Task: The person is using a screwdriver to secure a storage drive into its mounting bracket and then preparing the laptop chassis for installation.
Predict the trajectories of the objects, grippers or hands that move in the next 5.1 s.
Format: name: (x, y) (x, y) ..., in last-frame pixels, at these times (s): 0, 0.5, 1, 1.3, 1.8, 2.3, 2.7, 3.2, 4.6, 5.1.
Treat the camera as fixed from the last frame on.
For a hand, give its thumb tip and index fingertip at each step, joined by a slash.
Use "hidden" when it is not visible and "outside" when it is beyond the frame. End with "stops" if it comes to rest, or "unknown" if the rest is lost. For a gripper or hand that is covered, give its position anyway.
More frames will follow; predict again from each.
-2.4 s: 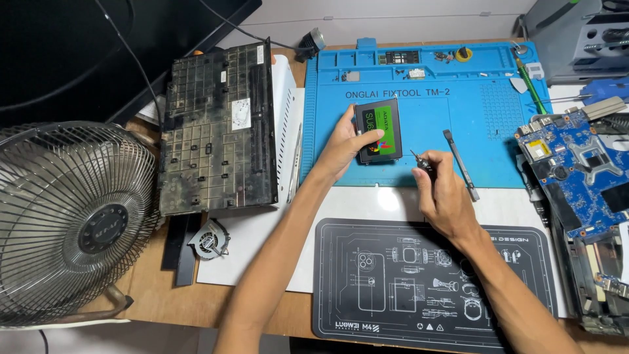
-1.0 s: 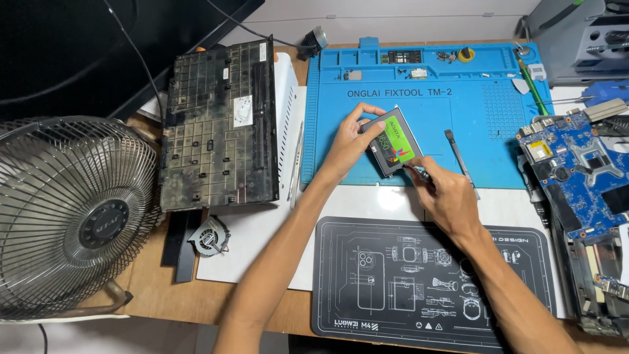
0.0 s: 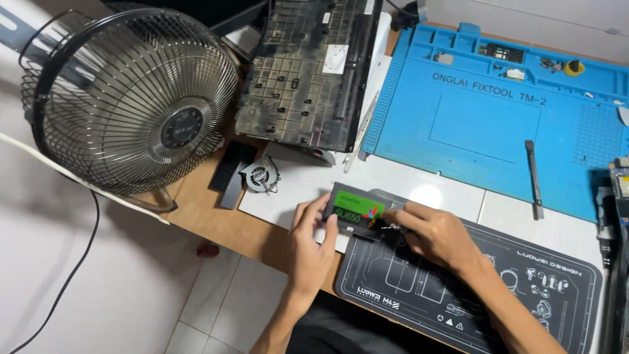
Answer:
black SSD with green label: (357, 210) (260, 179) (255, 176) stops
small metal precision screwdriver: (395, 227) (283, 189) (282, 193) (286, 191) (324, 206) (429, 190) (480, 182) (516, 178) (508, 161) (500, 155)
left hand: (332, 216)/(330, 193) (239, 175)/(235, 157) (238, 168)/(235, 156) (236, 170)/(236, 159) (276, 200)/(289, 185) (367, 192)/(387, 193) (438, 190)/(450, 178) (511, 150)/(520, 164) (498, 132)/(509, 138) (497, 131)/(507, 136)
right hand: (407, 220)/(388, 217) (300, 195)/(289, 186) (296, 196)/(280, 176) (280, 200)/(288, 182) (326, 211)/(325, 204) (424, 197)/(423, 181) (469, 186)/(476, 168) (503, 172)/(527, 172) (508, 173)/(523, 167) (493, 177)/(504, 169)

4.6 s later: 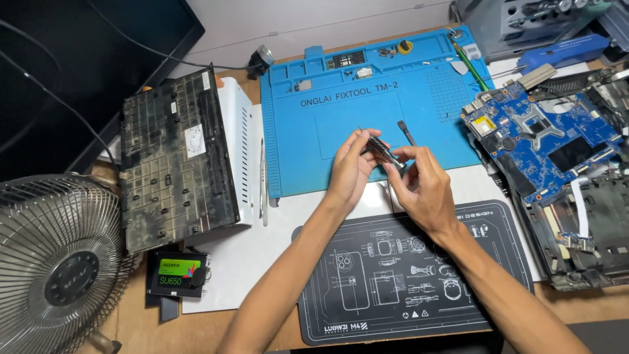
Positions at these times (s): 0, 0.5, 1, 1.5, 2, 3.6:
small metal precision screwdriver: (385, 153) (377, 152) (389, 152) (432, 153) (429, 161) (416, 170)
left hand: (367, 133)/(379, 133) (365, 132)/(377, 132) (372, 135)/(384, 135) (365, 129)/(390, 131) (364, 128)/(390, 130) (422, 165)/(427, 167)
right hand: (389, 165)/(396, 155) (380, 174)/(384, 163) (391, 165)/(397, 154) (451, 140)/(430, 148) (434, 144)/(435, 170) (439, 161)/(429, 126)

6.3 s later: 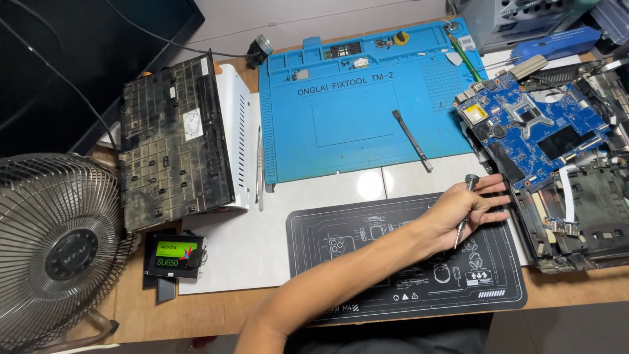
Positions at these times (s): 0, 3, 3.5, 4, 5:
small metal precision screwdriver: (464, 211) (334, 264) (335, 260) stops
opened laptop chassis with blue motherboard: (560, 162) (344, 144) stops
thin black brush: (412, 141) hidden hidden hidden (464, 165)
left hand: (481, 218)/(500, 179) (350, 267)/(356, 210) (350, 264)/(344, 210) stops

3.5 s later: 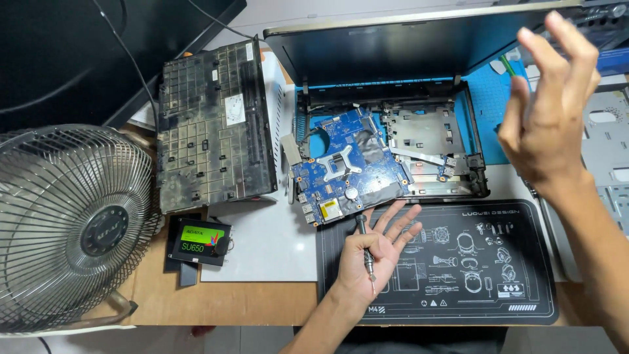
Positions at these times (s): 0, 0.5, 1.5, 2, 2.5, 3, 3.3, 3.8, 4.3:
small metal precision screwdriver: (367, 252) (364, 250) (364, 250) (366, 253) (365, 252) (368, 252) (370, 256) (376, 253) (400, 252)
opened laptop chassis with blue motherboard: (385, 138) (385, 138) (385, 138) (385, 138) (385, 138) (385, 138) (385, 138) (393, 137) (416, 133)
thin black brush: hidden hidden (501, 168) (557, 120) (519, 119) (504, 118) hidden hidden hidden
left hand: (385, 256)/(377, 203) (383, 254)/(376, 204) (383, 256)/(379, 203) (384, 258)/(378, 206) (385, 257)/(375, 206) (387, 259)/(378, 204) (389, 264)/(378, 204) (395, 260)/(387, 202) (423, 260)/(426, 201)
right hand: (516, 79)/(522, 37) (497, 191)/(493, 163) (505, 177)/(518, 181) (595, 142)/(600, 150) (539, 142)/(545, 147) (511, 63)/(541, 37) (440, 46)/(464, 10) unknown

